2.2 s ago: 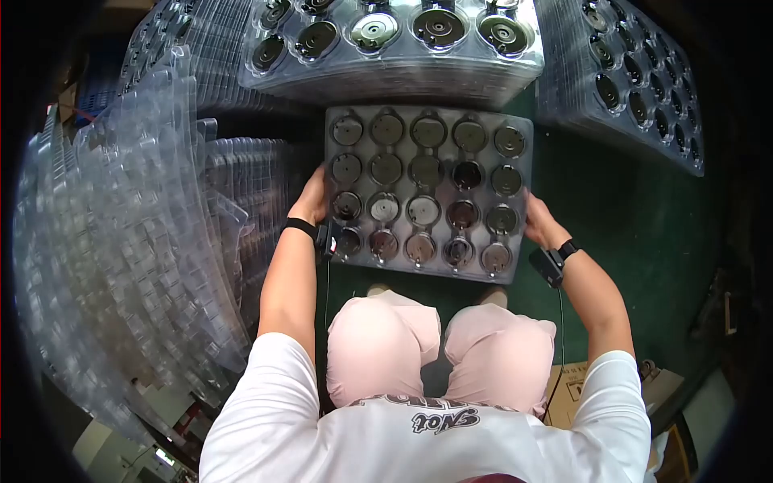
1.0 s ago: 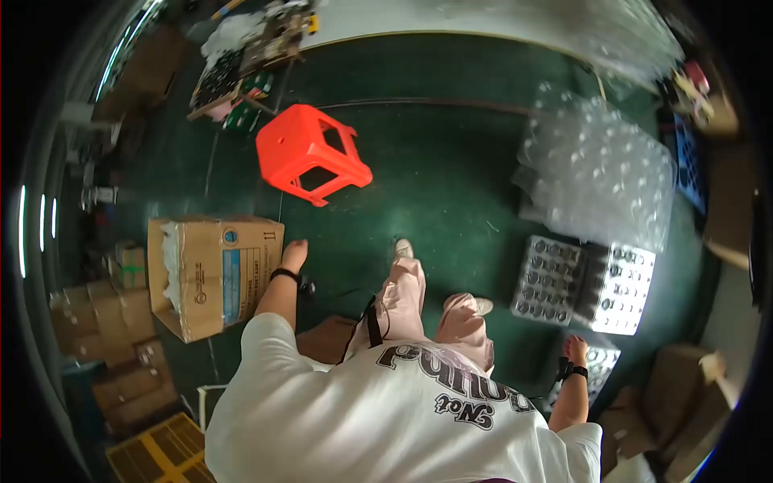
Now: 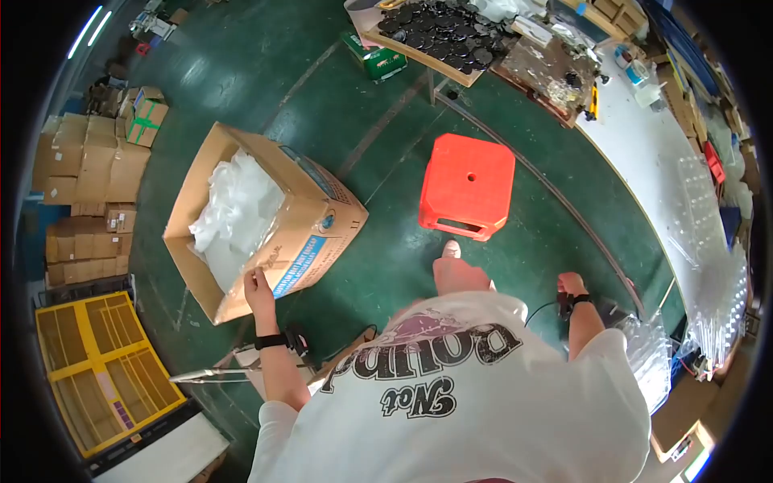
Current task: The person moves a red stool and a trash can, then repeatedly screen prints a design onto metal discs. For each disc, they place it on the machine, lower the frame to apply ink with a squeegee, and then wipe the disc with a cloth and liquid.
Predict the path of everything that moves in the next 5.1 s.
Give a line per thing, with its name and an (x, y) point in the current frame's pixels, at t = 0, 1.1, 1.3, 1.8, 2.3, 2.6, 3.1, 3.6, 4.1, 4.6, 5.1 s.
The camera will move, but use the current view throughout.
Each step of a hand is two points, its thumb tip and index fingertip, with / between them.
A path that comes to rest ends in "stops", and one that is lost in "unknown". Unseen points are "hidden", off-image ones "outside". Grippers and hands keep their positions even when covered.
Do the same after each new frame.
dark metal disc: hidden hidden hidden hidden hidden (438, 77) (438, 77) (448, 88) (437, 78) (426, 67) (357, 16)
left hand: (255, 264)/(262, 269) (233, 70)/(235, 72) (245, 47)/(248, 49) (256, 10)/(258, 12) (246, 18)/(247, 19) (277, 24)/(279, 24) (352, 35)/(354, 31) (349, 39)/(351, 38) (347, 45)/(349, 45) (348, 46)/(351, 43) (327, 18)/(328, 20)
right hand: (558, 274)/(559, 281) (468, 78)/(471, 83) (473, 79)/(472, 83) (466, 127)/(462, 131) (359, 83)/(365, 87) (363, 46)/(367, 51) (420, 79)/(427, 81) (444, 88)/(455, 88) (453, 95)/(458, 95) (428, 68)/(430, 68) (358, 23)/(361, 23)

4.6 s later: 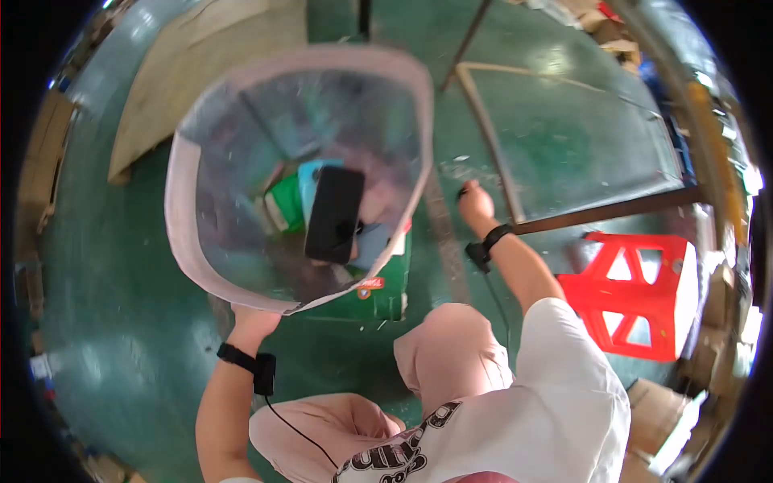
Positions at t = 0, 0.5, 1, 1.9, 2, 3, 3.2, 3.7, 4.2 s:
dark metal disc: (463, 193) (547, 347) hidden hidden hidden hidden hidden hidden hidden
pile of dark metal discs: (712, 199) (712, 199) (712, 199) (717, 183) (719, 183) (739, 199) stops
left hand: (287, 307)/(270, 285) (192, 352)/(190, 338) outside unknown
right hand: (468, 193)/(469, 190) (513, 347)/(502, 322) unknown

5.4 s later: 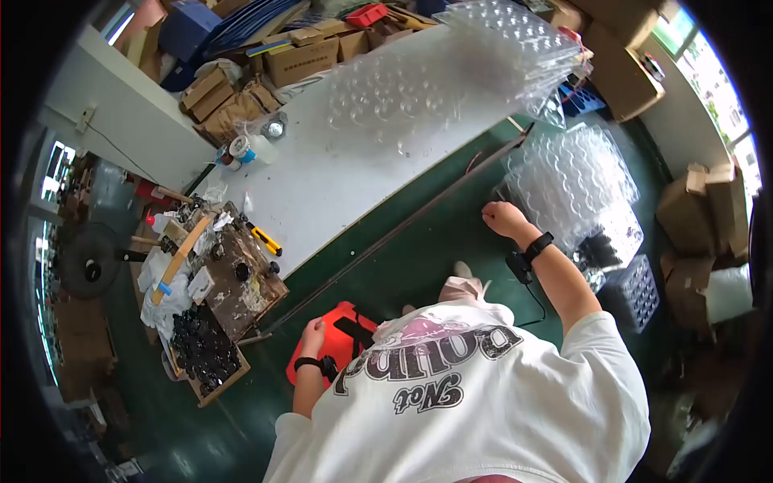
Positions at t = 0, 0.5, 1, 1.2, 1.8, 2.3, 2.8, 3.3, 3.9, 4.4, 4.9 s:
red plastic stool: (335, 344) (262, 329) stops
empty clear plastic tray: (393, 103) (393, 103) (390, 101) (386, 96) (337, 170) (321, 229) (321, 219) (314, 220) (307, 221) stops
left hand: (322, 319)/(320, 317) (382, 389)/(380, 391) (427, 408)/(428, 411) (428, 411)/(427, 412) (404, 445)/(406, 445) (392, 449)/(390, 448) (387, 449)/(385, 450) (303, 432)/(303, 433) (194, 332)/(192, 329) (187, 329)/(187, 318) (189, 314)/(189, 301)
right hand: (486, 218)/(487, 216) (450, 120)/(444, 107) (439, 114)/(439, 110) (429, 98)/(432, 95) (351, 210)/(351, 203) (298, 277)/(293, 268) (326, 233)/(317, 215) unknown

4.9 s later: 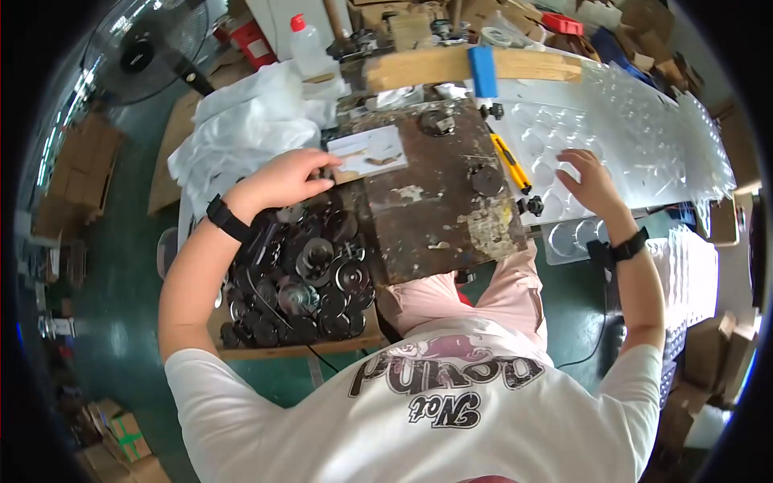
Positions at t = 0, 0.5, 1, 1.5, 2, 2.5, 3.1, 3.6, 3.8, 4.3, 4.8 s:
metal disc with tape patch: (436, 122) (442, 121) (446, 123) (381, 140) (386, 147) (382, 148) (378, 151) (378, 151) (378, 151) (378, 151) (405, 147)
wooden screen printing frame: (473, 66) (473, 66) (473, 66) (473, 66) (473, 66) (470, 86) (424, 140) (424, 137) (433, 128) (458, 77) (459, 78)
wooden squeegee: (411, 30) (411, 30) (411, 30) (411, 30) (411, 30) (411, 30) (413, 86) (417, 139) (422, 74) hidden hidden
left hand: (325, 188)/(340, 164) (463, 129)/(430, 105) (453, 128)/(436, 101) (389, 123)/(387, 116) (389, 150)/(387, 126) (367, 149)/(375, 115) (394, 201)/(375, 154) (394, 202)/(377, 154) (392, 189)/(381, 144) (369, 135)/(359, 108) (398, 140)/(397, 126)
right hand: (563, 173)/(562, 158) (559, 165)/(557, 154) (566, 173)/(563, 162) (571, 169)/(568, 157) (547, 116)/(542, 105) (532, 78)/(512, 56) (422, 87)/(408, 71) (435, 140)/(418, 125) (433, 71)/(421, 54) (546, 112)/(540, 105) (491, 147)/(482, 140)

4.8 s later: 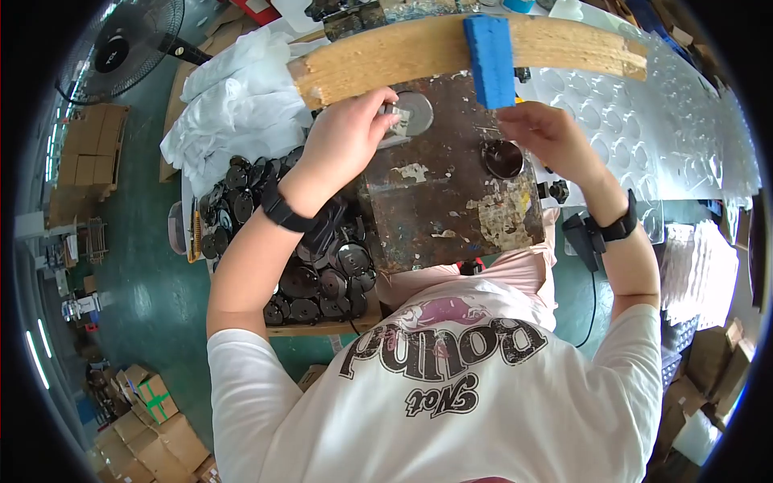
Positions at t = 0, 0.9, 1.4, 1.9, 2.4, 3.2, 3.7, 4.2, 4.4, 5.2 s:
metal disc with tape patch: (409, 115) (440, 207) (441, 206) (441, 208) (440, 210) (441, 215) (438, 208) (397, 183) (393, 178) (401, 195)
left hand: (393, 119)/(391, 101) (424, 197)/(437, 170) (428, 193)/(436, 169) (425, 194)/(435, 171) (426, 205)/(436, 176) (434, 212)/(443, 182) (419, 200)/(429, 173) (377, 201)/(387, 175) (376, 204)/(385, 180) (396, 227)/(404, 201)
right hand: (511, 129)/(500, 117) (486, 197)/(469, 195) (485, 196)/(469, 194) unknown

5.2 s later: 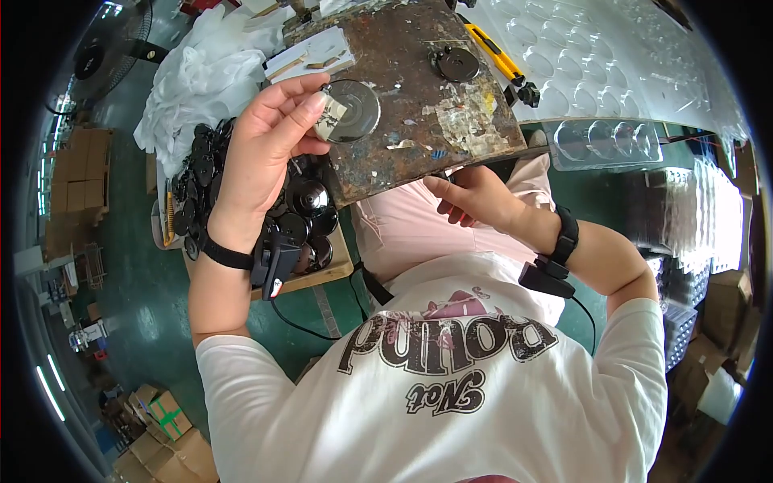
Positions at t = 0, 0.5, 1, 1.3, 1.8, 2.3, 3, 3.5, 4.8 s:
metal disc with tape patch: (348, 111) (355, 107) (358, 110) (353, 104) (359, 100) (341, 65) (326, 34) (319, 33) (307, 13)
small white cloth: outside outside outside outside outside outside outside hidden (415, 3)
left hand: (316, 99)/(328, 81) (324, 98)/(336, 80) (332, 100)/(342, 82) (328, 96)/(338, 79) (339, 93)/(349, 77) unknown
right hand: (431, 181)/(442, 198) (446, 173)/(439, 197) (430, 190)/(441, 195) (432, 178)/(439, 194) (439, 175)/(437, 194) (450, 171)/(433, 193) (445, 183)/(443, 195) (557, 82)/(540, 86) outside

